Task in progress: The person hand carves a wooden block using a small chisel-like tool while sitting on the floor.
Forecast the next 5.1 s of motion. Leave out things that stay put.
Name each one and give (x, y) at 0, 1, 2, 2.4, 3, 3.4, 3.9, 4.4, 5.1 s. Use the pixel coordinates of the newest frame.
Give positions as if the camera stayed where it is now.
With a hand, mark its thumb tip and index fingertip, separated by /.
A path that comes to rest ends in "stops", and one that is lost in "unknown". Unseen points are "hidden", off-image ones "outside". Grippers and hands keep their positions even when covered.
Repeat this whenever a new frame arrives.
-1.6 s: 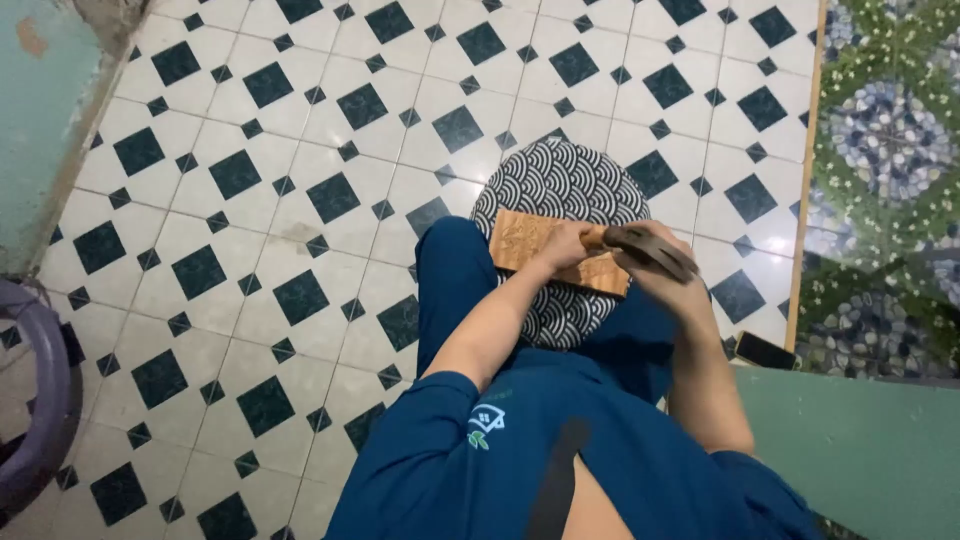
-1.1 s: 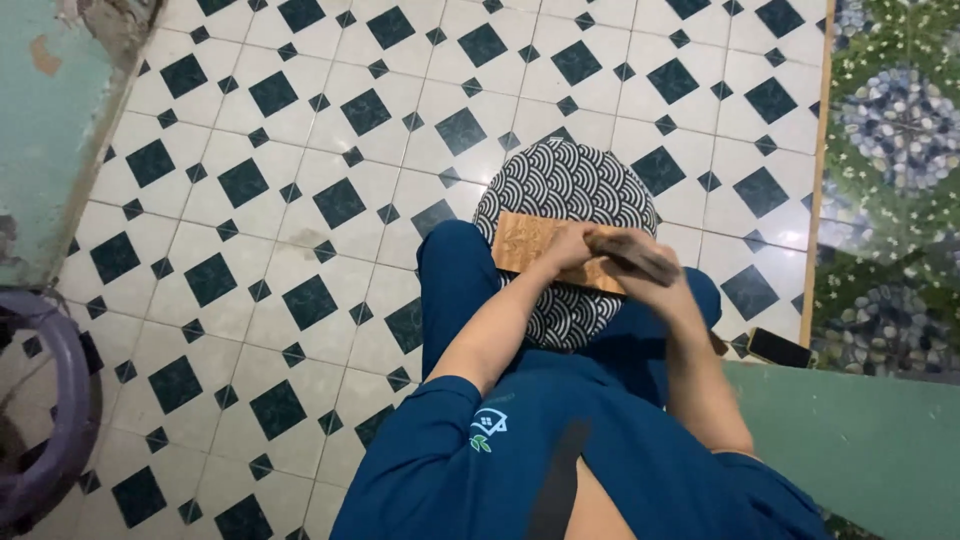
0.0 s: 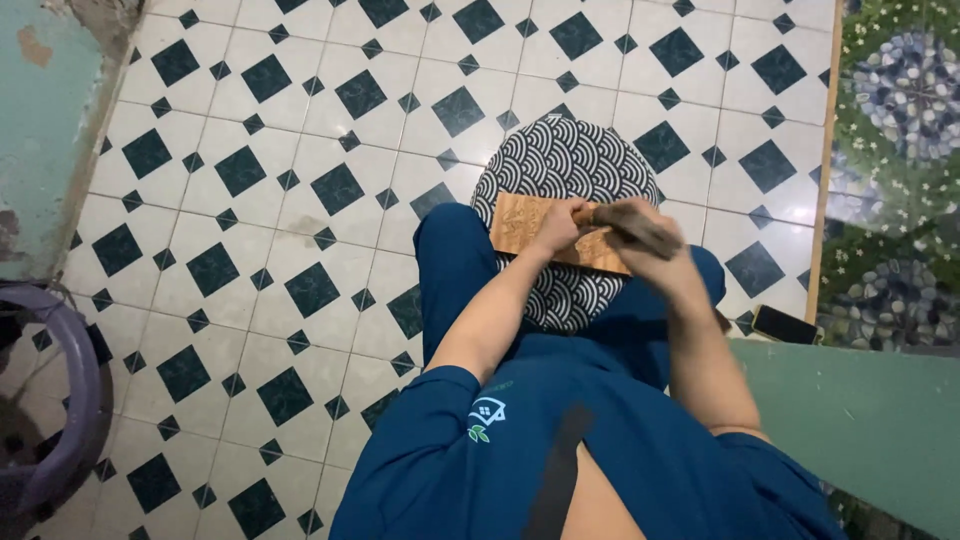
claw hammer: (636, 225) (640, 225) (650, 234) (687, 230) (658, 223) (645, 231) (641, 228) (640, 231) (659, 221)
right hand: (600, 235)/(605, 211) (606, 230)/(617, 206) (619, 241)/(629, 225) (636, 220)/(653, 206) (609, 226)/(622, 201) (613, 230)/(620, 222) (610, 227)/(613, 217) (605, 242)/(611, 217) (608, 216)/(613, 193)

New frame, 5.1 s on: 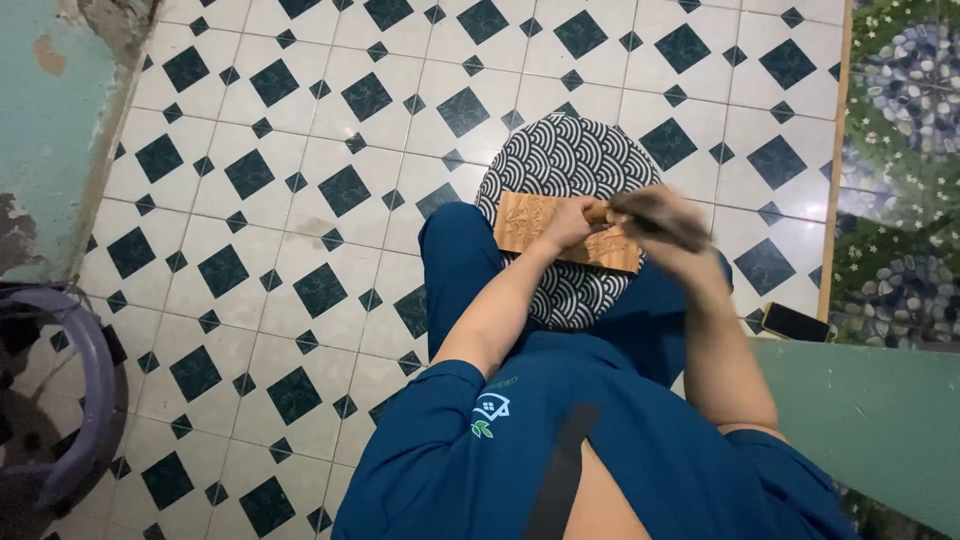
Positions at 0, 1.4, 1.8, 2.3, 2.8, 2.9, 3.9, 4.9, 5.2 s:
claw hammer: (660, 219) (628, 244) (659, 245) (677, 247) (695, 228) (654, 225) (666, 238) (659, 252) (692, 245)
wooden-handled chisel: (594, 214) (577, 236) (600, 231) (597, 212) (591, 211) (593, 215) (604, 229) (602, 240) (611, 225)
left hand: (610, 228)/(598, 218) (605, 240)/(599, 235) (596, 247)/(603, 235) (611, 223)/(602, 213) (606, 219)/(595, 217) (608, 229)/(600, 222) (603, 263)/(612, 220) (607, 254)/(613, 243) (622, 232)/(609, 228)
right hand: (609, 215)/(614, 192) (585, 260)/(601, 239) (617, 238)/(631, 233) (625, 258)/(640, 229) (641, 232)/(659, 200) (618, 223)/(632, 202) (624, 246)/(640, 225) (619, 257)/(632, 238) (637, 246)/(659, 220)

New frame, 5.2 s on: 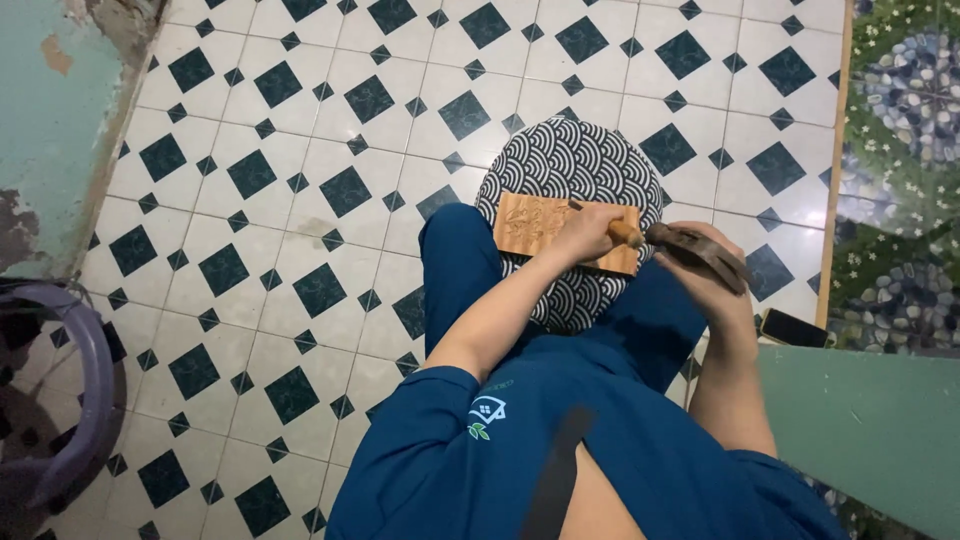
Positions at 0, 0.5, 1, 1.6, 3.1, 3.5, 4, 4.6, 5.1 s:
claw hammer: (696, 249) (688, 236) (674, 260) (685, 248) (642, 273) (710, 238) (674, 240) (681, 245) (674, 233)
wooden-handled chisel: (615, 228) (612, 234) (615, 242) (613, 234) (584, 243) (605, 229) (603, 227) (603, 223) (599, 220)
left hand: (626, 235)/(613, 231) (629, 248)/(608, 240) (616, 254)/(622, 243) (617, 246)/(617, 239) (606, 269)/(619, 261) (629, 248)/(612, 238) (624, 243)/(605, 236) (619, 238)/(610, 227) (620, 235)/(606, 225)
right hand: (641, 249)/(664, 224) (640, 225)/(659, 217) (631, 276)/(641, 249) (644, 256)/(654, 224) (608, 251)/(615, 258) (654, 246)/(681, 215) (639, 253)/(651, 221) (631, 254)/(650, 228) (628, 242)/(641, 215)

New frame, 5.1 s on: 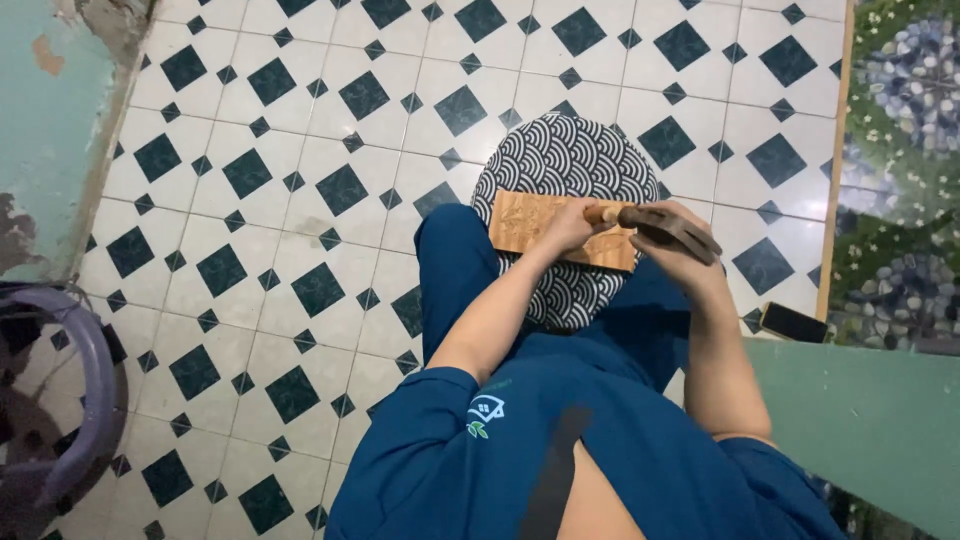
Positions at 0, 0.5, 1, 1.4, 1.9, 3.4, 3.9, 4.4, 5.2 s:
claw hammer: (669, 226) (656, 240) (661, 232) (677, 225) (682, 235) (694, 250) (700, 260) (687, 259) (588, 286)
wooden-handled chisel: (594, 214) (595, 223) (597, 221) (583, 215) (559, 186) (577, 183) (572, 161) (576, 172) (557, 188)
left hand: (616, 229)/(602, 219) (614, 238)/(600, 227) (596, 236)/(606, 221) (599, 223)/(593, 217) (575, 178)/(566, 184) (590, 183)/(585, 181) (593, 157)/(584, 163) (600, 169)/(589, 179) (581, 177)/(568, 185)
right hand: (623, 237)/(636, 209) (622, 245)/(627, 227) (620, 247)/(632, 226) (634, 236)/(646, 211) (634, 245)/(649, 220) (650, 256)/(662, 231) (655, 264)/(669, 240) (642, 266)/(651, 240) (579, 307)/(582, 292)

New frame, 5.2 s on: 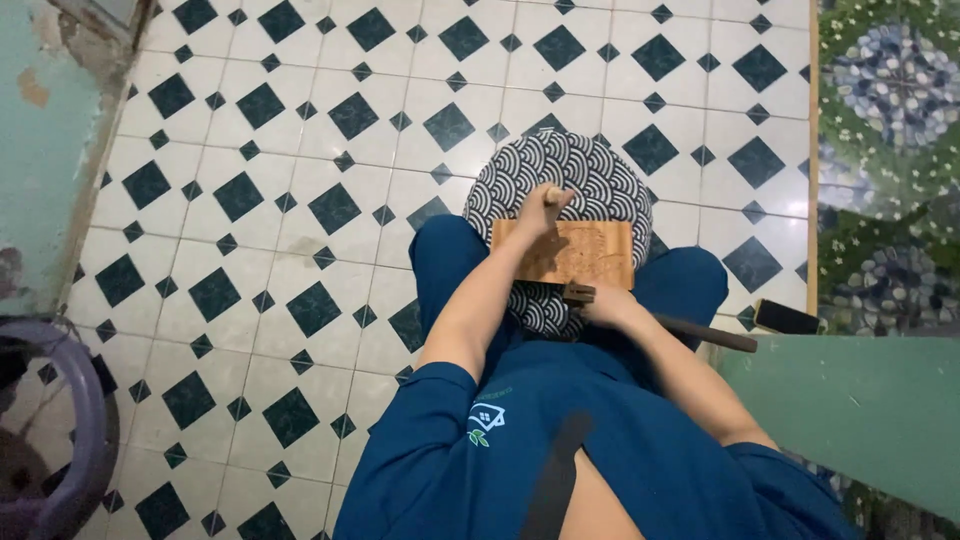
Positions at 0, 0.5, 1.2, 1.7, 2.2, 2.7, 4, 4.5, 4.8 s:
claw hammer: (585, 295) (587, 275) (691, 228) (667, 224) (668, 228) (689, 225) (677, 213) (669, 242) (670, 218)
wooden-handled chisel: (550, 199) (572, 190) (594, 206) (605, 221) (605, 219) (602, 214) (602, 220) (605, 217) (597, 228)
carved wooden block: (562, 253) (563, 240) (557, 232) stops
left hand: (573, 188)/(561, 196) (586, 194)/(579, 195) (605, 212)/(591, 215) (611, 227)/(598, 222) (614, 226)/(599, 222) (607, 223)/(592, 224) (601, 228)/(595, 221) (605, 235)/(599, 225) (596, 237)/(591, 229)
right hand: (577, 316)/(580, 301) (576, 277)/(587, 290) (645, 228)/(664, 200) (624, 227)/(642, 224) (634, 227)/(648, 215) (650, 225)/(664, 211) (635, 218)/(648, 200) (628, 242)/(634, 233) (634, 213)/(640, 206)

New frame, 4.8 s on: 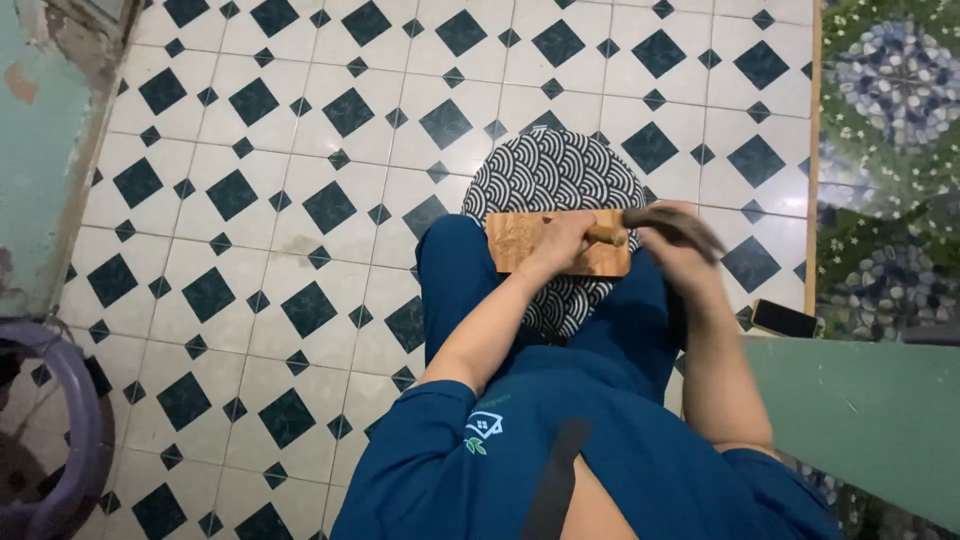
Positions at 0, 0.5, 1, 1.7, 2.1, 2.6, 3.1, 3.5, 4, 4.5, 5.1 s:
claw hammer: (672, 225) (654, 232) (693, 232) (665, 226) (667, 243) (663, 240) (650, 251) (672, 253) (674, 236) (671, 245) (658, 234)
left hand: (597, 242)/(592, 234) (596, 229)/(590, 225) (584, 237)/(584, 222) (586, 228)/(586, 220) (588, 239)/(598, 227) (586, 254)/(597, 232) (589, 236)/(588, 229) (580, 254)/(585, 227) (587, 252)/(587, 241) (584, 236)/(585, 223) (590, 234)/(587, 223)
right hand: (635, 220)/(641, 212) (615, 234)/(630, 221) (649, 233)/(663, 212) (620, 222)/(633, 215) (626, 244)/(638, 227) (625, 240)/(641, 225) (611, 251)/(623, 236) (631, 245)/(646, 227) (632, 226)/(653, 211) (624, 235)/(647, 223) (614, 232)/(631, 214)

